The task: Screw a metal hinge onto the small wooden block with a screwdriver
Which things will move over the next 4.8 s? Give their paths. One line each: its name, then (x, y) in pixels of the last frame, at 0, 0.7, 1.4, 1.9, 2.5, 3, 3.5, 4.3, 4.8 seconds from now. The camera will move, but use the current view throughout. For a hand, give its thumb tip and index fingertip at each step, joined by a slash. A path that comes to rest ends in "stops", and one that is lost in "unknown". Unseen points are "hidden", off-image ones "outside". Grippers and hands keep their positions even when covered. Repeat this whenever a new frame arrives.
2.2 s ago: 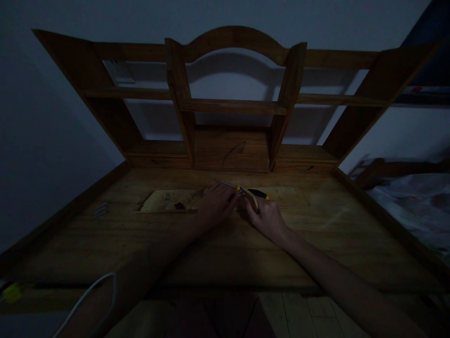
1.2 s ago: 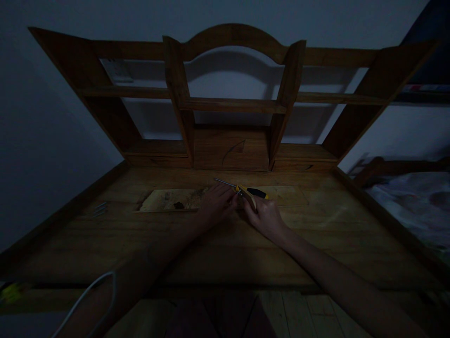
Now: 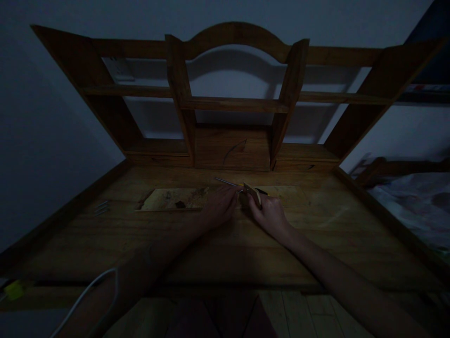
left hand: (236, 197)/(244, 190) (236, 192)/(239, 189) (232, 190)/(239, 183) (234, 192)/(241, 183) (237, 197)/(246, 188) (238, 191)/(238, 186) (235, 188)/(238, 185) (238, 194)/(241, 183) (238, 193)/(240, 190)
right hand: (251, 199)/(246, 196) (250, 191)/(244, 194) (251, 190)/(247, 194) (249, 192)/(244, 193) stops

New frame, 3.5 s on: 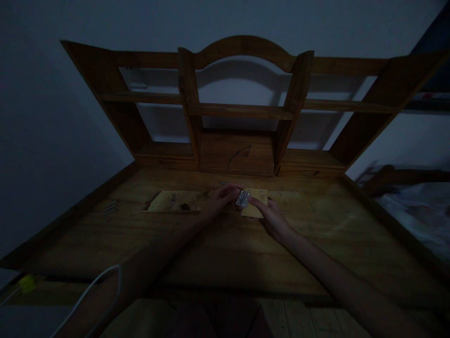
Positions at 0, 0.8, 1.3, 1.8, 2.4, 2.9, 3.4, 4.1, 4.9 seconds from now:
small wooden block: (255, 203) (257, 202) hidden hidden (258, 200) (262, 195) (260, 196) (252, 199) (253, 198)
metal hinge: (243, 198) (245, 198) (244, 199) (243, 198) (239, 188) (244, 192) (242, 190) (237, 193) (237, 190)

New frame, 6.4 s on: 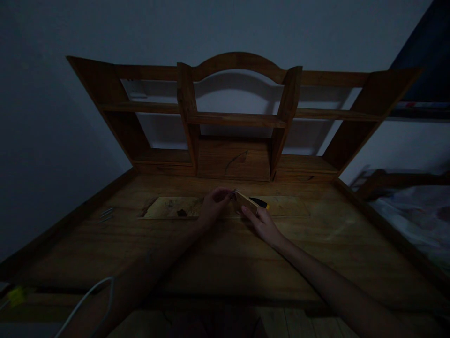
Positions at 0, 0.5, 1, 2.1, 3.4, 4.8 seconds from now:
metal hinge: (233, 195) (235, 194) (234, 194) (231, 196) (229, 197) (235, 205)
left hand: (233, 195)/(232, 192) (233, 195)/(233, 193) (233, 197)/(231, 196) (232, 194)/(234, 192) (228, 197)/(234, 196) (225, 204)/(233, 199)
right hand: (244, 208)/(238, 210) (246, 205)/(239, 199) (247, 206)/(240, 199) (243, 210)/(235, 196) (240, 212)/(232, 197) (248, 202)/(243, 196)

